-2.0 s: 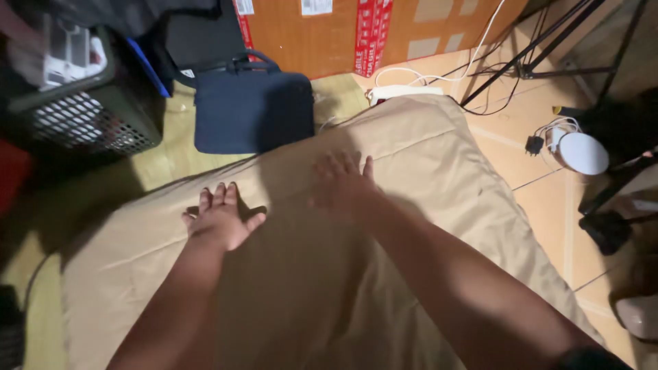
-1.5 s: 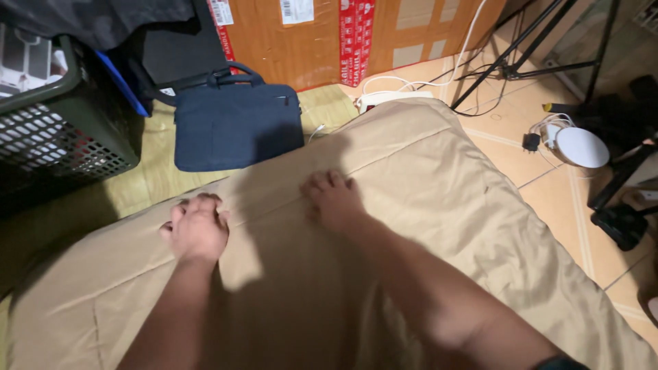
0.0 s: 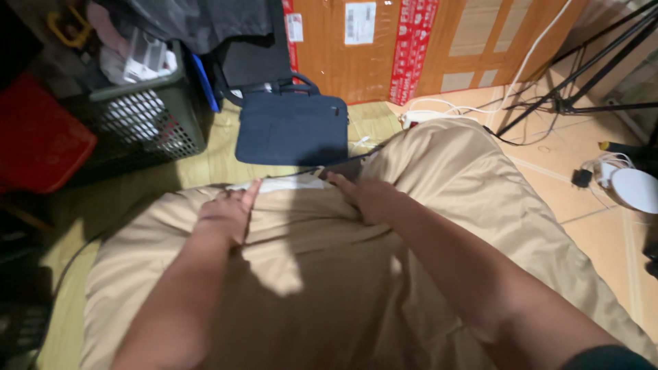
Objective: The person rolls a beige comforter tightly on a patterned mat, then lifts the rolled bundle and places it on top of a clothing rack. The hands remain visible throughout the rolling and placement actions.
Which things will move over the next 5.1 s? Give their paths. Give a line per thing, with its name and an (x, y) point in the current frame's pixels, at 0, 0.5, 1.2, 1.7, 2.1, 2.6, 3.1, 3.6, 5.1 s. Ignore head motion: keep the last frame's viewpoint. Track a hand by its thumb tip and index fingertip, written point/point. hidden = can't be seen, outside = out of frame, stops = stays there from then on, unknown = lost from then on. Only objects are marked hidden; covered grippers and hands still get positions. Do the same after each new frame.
beige comforter with checked underside: (334, 272) (325, 277) (323, 300) (317, 319) (315, 306) (313, 273) (323, 306) outside outside
left hand: (241, 226)/(256, 179) (183, 251)/(197, 226) (147, 338)/(160, 312) (94, 355)/(88, 334) (148, 319)/(143, 296) (172, 285)/(180, 257) (170, 337)/(188, 310) (192, 368)/(181, 311) outside/(216, 350)
right hand: (362, 218)/(326, 172) (408, 189)/(400, 179) (473, 214)/(464, 196) (497, 223)/(495, 216) (434, 220)/(431, 207) (422, 230)/(406, 197) (436, 281)/(426, 254) (421, 281)/(419, 244) (485, 292)/(463, 260)

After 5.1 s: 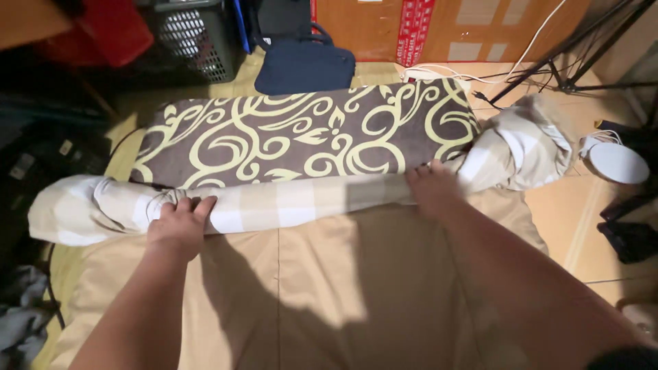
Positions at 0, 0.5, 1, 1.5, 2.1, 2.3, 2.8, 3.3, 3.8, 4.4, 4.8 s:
beige comforter with checked underside: (314, 262) (313, 275) (312, 278) (324, 281) (336, 279) (342, 286) (340, 291) (345, 301) (319, 341) (325, 335) (333, 338)
left hand: (203, 233)/(211, 199) (176, 234)/(192, 199) (217, 251)/(205, 219) (209, 257)/(208, 239) (270, 250)/(245, 224) (286, 260)/(264, 216) (261, 263)/(263, 247) (282, 300)/(267, 244) (255, 312)/(265, 263) (260, 290)/(269, 275) (265, 327)/(259, 270)
right hand: (422, 199)/(411, 175) (438, 223)/(414, 185) (425, 231)/(399, 193) (430, 225)/(422, 205) (406, 219)/(424, 201) (398, 245)/(405, 202) (398, 275)/(394, 231) (389, 280)/(384, 230) (396, 291)/(380, 249) (417, 276)/(391, 247) (398, 272)/(400, 263)

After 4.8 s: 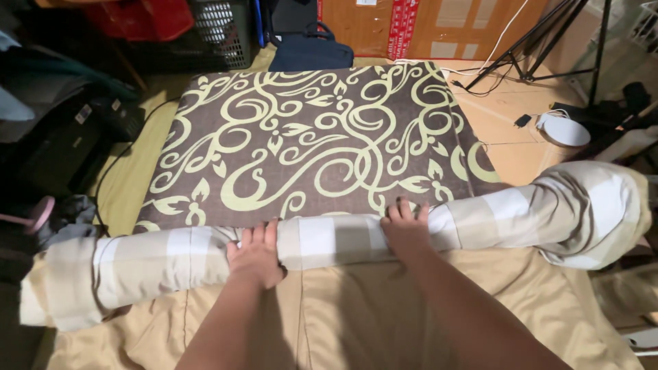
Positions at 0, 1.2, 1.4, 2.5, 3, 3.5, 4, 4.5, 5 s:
beige comforter with checked underside: (334, 280) (336, 294) (333, 296) (330, 313) (329, 308) (327, 306) (331, 302) (337, 312) (338, 307)
left hand: (278, 267)/(273, 222) (278, 285)/(264, 248) (282, 269)/(265, 247) (281, 296)/(267, 244) (188, 309)/(189, 256) (165, 291)/(189, 253) (278, 297)/(267, 236) (258, 301)/(273, 277) (284, 316)/(276, 253)
right hand: (389, 228)/(391, 222) (379, 264)/(384, 219) (381, 272)/(385, 235) (375, 307)/(377, 252) (448, 300)/(429, 230) (493, 284)/(460, 230) (397, 282)/(394, 230) (394, 289)/(391, 245) (399, 303)/(392, 273)

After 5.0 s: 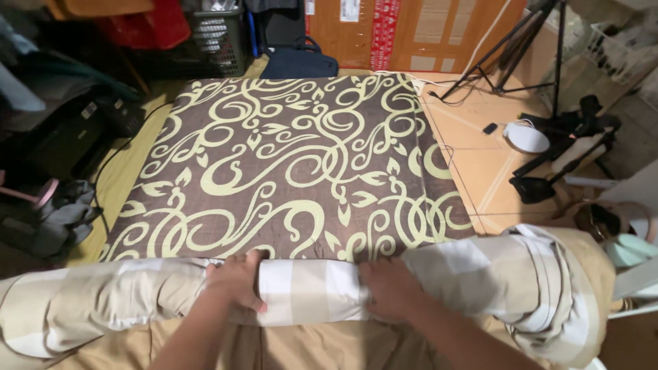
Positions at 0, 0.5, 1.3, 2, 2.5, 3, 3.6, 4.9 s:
beige comforter with checked underside: (314, 308) (333, 324) (300, 354) outside (297, 364) (303, 364) outside outside
left hand: (264, 313)/(261, 257) (273, 292)/(275, 272) (251, 320)/(256, 299) (257, 342)/(261, 298) (248, 351)/(259, 303) (256, 312)/(260, 291) outside/(245, 337) outside
right hand: (370, 307)/(366, 279) (379, 305)/(364, 263) (367, 338)/(348, 277) (368, 360)/(364, 317) (368, 362)/(366, 300) (378, 341)/(370, 290) outside/(364, 338) outside

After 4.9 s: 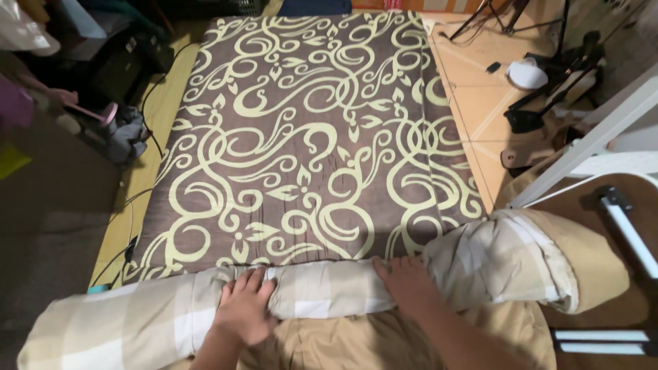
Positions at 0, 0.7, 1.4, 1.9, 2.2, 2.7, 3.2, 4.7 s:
beige comforter with checked underside: (329, 308) (331, 354) (330, 353) (322, 360) (324, 359) (326, 363) outside outside
left hand: (274, 322)/(274, 280) (263, 313)/(278, 278) (277, 336)/(268, 296) (255, 326)/(263, 312) (254, 320)/(265, 304) (268, 351)/(271, 306) (269, 359)/(274, 304) (265, 356)/(273, 333)
right hand: (398, 292)/(377, 259) (407, 328)/(399, 287) (405, 329)/(401, 303) (414, 362)/(407, 311) (402, 358)/(406, 311) (395, 358)/(401, 295) outside/(391, 313) outside/(400, 331)

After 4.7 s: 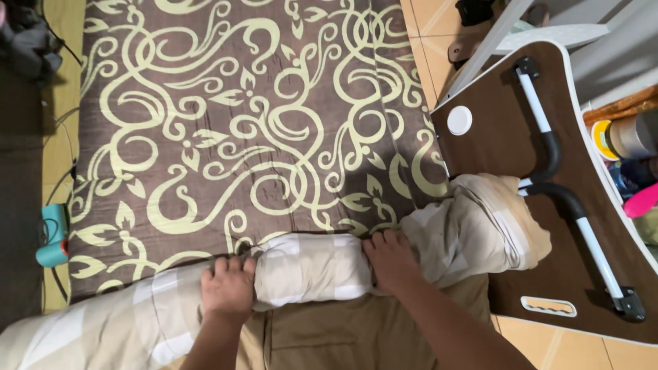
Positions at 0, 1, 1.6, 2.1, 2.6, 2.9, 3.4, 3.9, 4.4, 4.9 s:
beige comforter with checked underside: (308, 290) outside stops
left hand: (244, 290)/(248, 269) (317, 265)/(281, 207) (436, 213)/(428, 107) outside outside outside outside unknown
right hand: (381, 278)/(370, 245) (368, 257)/(402, 201) (530, 214)/(622, 134) outside outside unknown

